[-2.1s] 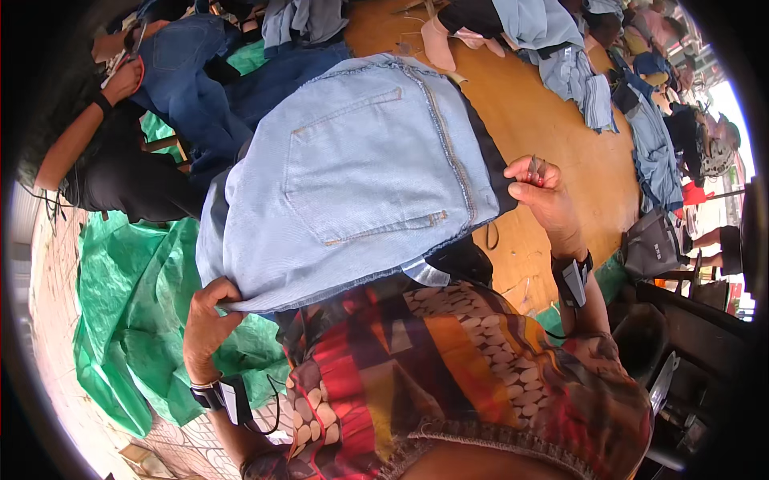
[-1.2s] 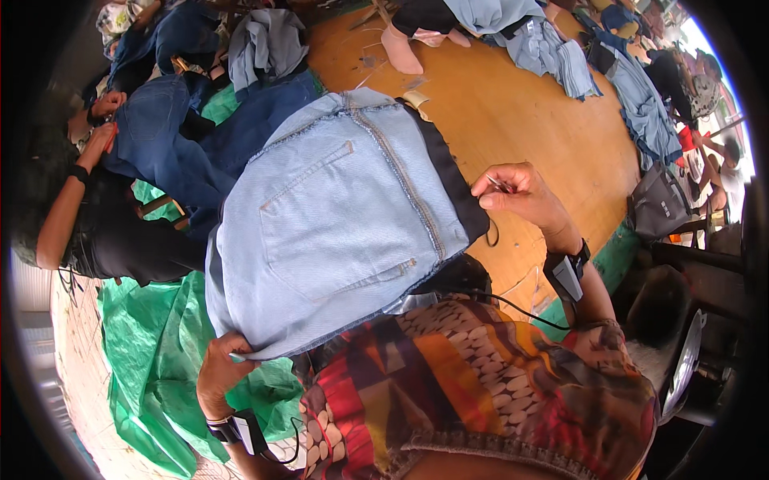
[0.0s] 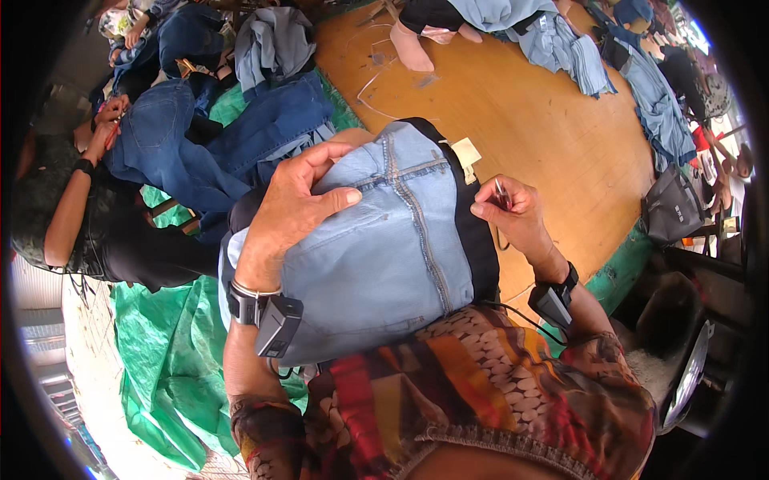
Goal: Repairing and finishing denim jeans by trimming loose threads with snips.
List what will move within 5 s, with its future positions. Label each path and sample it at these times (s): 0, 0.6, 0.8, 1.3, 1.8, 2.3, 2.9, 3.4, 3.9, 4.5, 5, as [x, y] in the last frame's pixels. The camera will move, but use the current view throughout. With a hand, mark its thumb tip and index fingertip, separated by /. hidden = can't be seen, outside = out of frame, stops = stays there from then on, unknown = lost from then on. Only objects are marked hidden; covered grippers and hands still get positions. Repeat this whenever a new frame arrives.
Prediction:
light blue inside-out jeans with black waistband: [367, 246] [366, 268] [358, 270] [355, 283] [360, 280] [357, 270] [356, 271] [361, 271] [365, 271] [359, 280] [352, 284]
small red-handled thread snips: [502, 196] [445, 186] [425, 171] [404, 180] [408, 158] [435, 163] [414, 172] [436, 152] [578, 178] [424, 185] [410, 211]
left hand: [362, 193]/[351, 153] [364, 183]/[366, 169] [365, 186]/[356, 160] [365, 199]/[363, 187] [392, 182]/[384, 173] [372, 165]/[378, 173] [376, 167]/[379, 173] [377, 165]/[383, 178] [375, 216]/[374, 162] [375, 223]/[380, 176] [358, 220]/[366, 172]
right hand: [471, 212]/[478, 206] [410, 193]/[401, 174] [394, 201]/[378, 175] [383, 189]/[390, 175] [389, 165]/[383, 152] [426, 184]/[423, 170] [413, 181]/[414, 175] [406, 165]/[411, 150] [564, 175]/[563, 159] [403, 199]/[396, 189] [387, 211]/[376, 203]

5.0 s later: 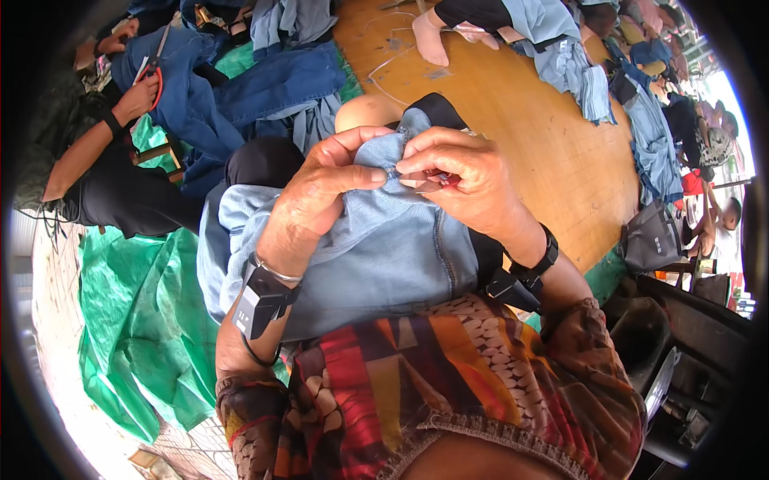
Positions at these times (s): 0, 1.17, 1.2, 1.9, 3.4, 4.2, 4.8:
light blue inside-out jeans with black waistband: [361, 246] [385, 237] [385, 236] [405, 229] [398, 258] [410, 260] [409, 242]
small red-handled thread snips: [435, 179] [513, 139] [518, 139] [533, 160] [592, 144] [536, 162] [527, 173]
left hand: [379, 179]/[392, 136] [359, 190]/[371, 148] [358, 190]/[370, 148] [425, 135]/[402, 112] [466, 185]/[465, 170] [506, 175]/[511, 153] [499, 146]/[493, 151]
right hand: [410, 175]/[403, 165] [488, 149]/[482, 129] [491, 149]/[485, 127] [506, 163]/[512, 125] [573, 157]/[562, 148] [518, 166]/[524, 159] [528, 179]/[523, 167]

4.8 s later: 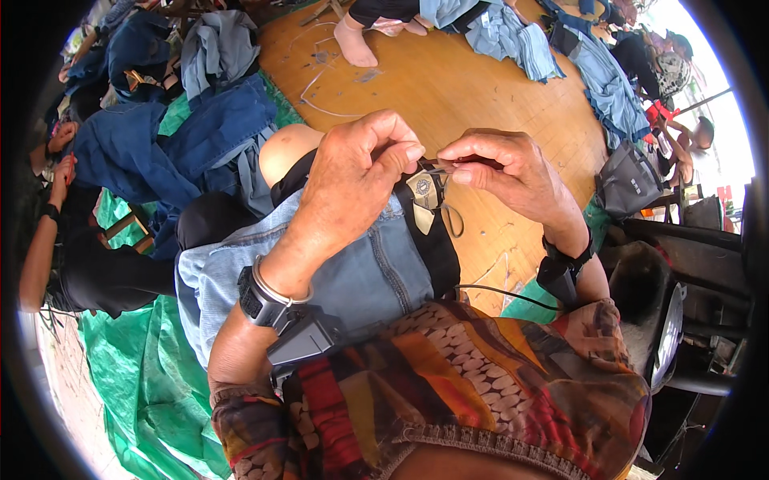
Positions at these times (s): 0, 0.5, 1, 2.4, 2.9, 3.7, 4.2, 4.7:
light blue inside-out jeans with black waistband: [348, 270] [347, 273] [351, 272] [346, 274] [348, 275] [352, 270] [310, 245] [334, 257]
small red-handled thread snips: [454, 166] [446, 168] [502, 151] [461, 139] [451, 134] [430, 180] [481, 153] [427, 159]
left hand: [413, 148]/[408, 155] [410, 153]/[404, 157] [447, 86]/[422, 69] [393, 183]/[402, 160] [409, 171]/[405, 169] [406, 161]/[400, 161] [487, 284]/[473, 260] [293, 226]/[284, 192]
right hand: [455, 173]/[449, 160] [448, 172]/[444, 164] [491, 149]/[479, 147] [434, 144]/[434, 155] [449, 147]/[434, 144] [436, 188]/[433, 182] [481, 151]/[471, 143] [407, 178]/[409, 170]

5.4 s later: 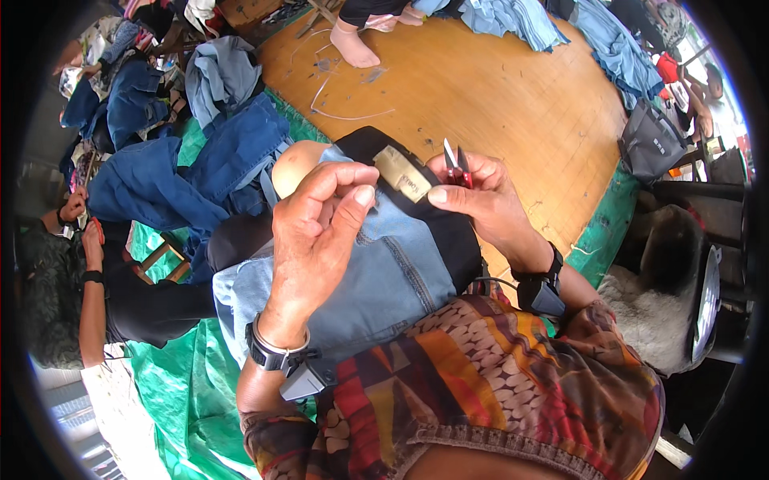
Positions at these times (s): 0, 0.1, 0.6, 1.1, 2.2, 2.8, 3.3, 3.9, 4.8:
light blue inside-out jeans with black waistband: [367, 264] [363, 271] [342, 287] [361, 301] [315, 278] [316, 274] [317, 276] [313, 277] [352, 288]
small red-handled thread snips: [458, 168] [442, 196] [407, 253] [443, 231] [453, 184] [427, 181] [439, 173] [433, 199] [439, 217]
left hand: [363, 190]/[367, 174] [351, 181]/[359, 170] [347, 202]/[350, 204] [383, 227]/[371, 214] [386, 229]/[380, 192] [380, 229]/[386, 195] [383, 230]/[386, 194] [383, 229]/[383, 193] [356, 222]/[341, 196]
right hand: [429, 196]/[421, 178] [419, 225]/[405, 196] [395, 269]/[367, 238] [427, 252]/[413, 229] [442, 196]/[430, 175] [438, 187]/[438, 172] [447, 180]/[446, 168] [442, 204]/[438, 187] [431, 237]/[415, 198]

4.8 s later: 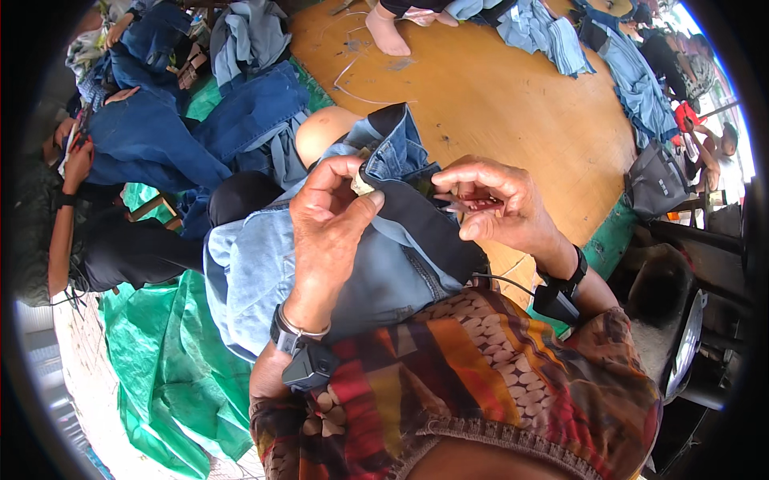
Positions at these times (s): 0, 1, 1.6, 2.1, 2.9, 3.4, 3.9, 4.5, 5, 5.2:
light blue inside-out jeans with black waistband: [367, 264] [352, 268] [347, 266] [335, 268] [349, 288] [351, 287] [354, 287] stops
small red-handled thread snips: [466, 204] [445, 225] [441, 192] [459, 179] [394, 194] [416, 185] [398, 226] [393, 234] [430, 244] [432, 223]
left hand: [378, 197]/[369, 167] [298, 195]/[304, 167] [273, 202]/[293, 175] [279, 206]/[298, 176] [327, 215]/[332, 173] [355, 219]/[341, 182] [366, 219]/[346, 200] [364, 216]/[353, 188] [363, 209]/[347, 185] [363, 212]/[346, 183]
right hand: [456, 222]/[444, 182] [439, 249]/[430, 222] [437, 208]/[437, 179] [443, 195]/[439, 169] [372, 208]/[372, 190] [392, 202]/[395, 193] [385, 232]/[371, 220] [387, 226]/[376, 220] [410, 234]/[392, 229] [405, 215]/[397, 204]

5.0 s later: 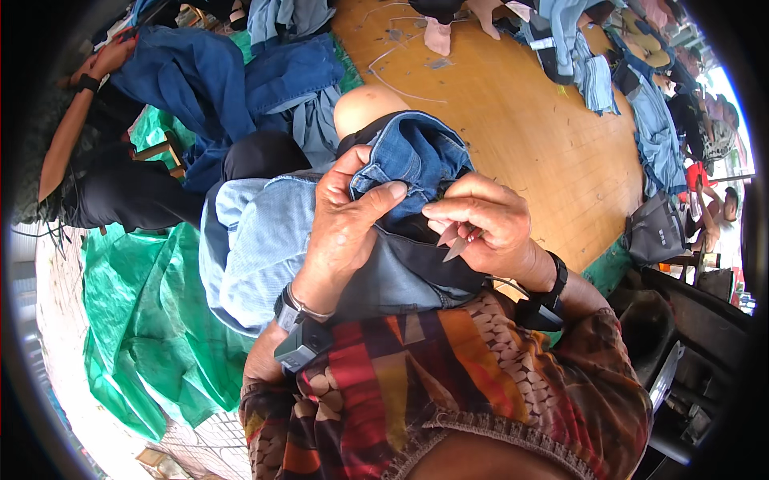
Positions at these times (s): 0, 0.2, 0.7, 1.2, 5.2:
light blue inside-out jeans with black waistband: [379, 264] [380, 262] [378, 265] [385, 254] [338, 239]
small red-handled thread snips: [459, 235] [466, 215] [438, 211] [474, 177] hidden
left hand: [403, 186]/[392, 158] [401, 190]/[391, 157] [408, 191]/[401, 164] [416, 194]/[412, 161] unknown
right hand: [439, 222]/[427, 213] [441, 202]/[438, 189] [422, 198]/[419, 185] [439, 180]/[446, 176] unknown

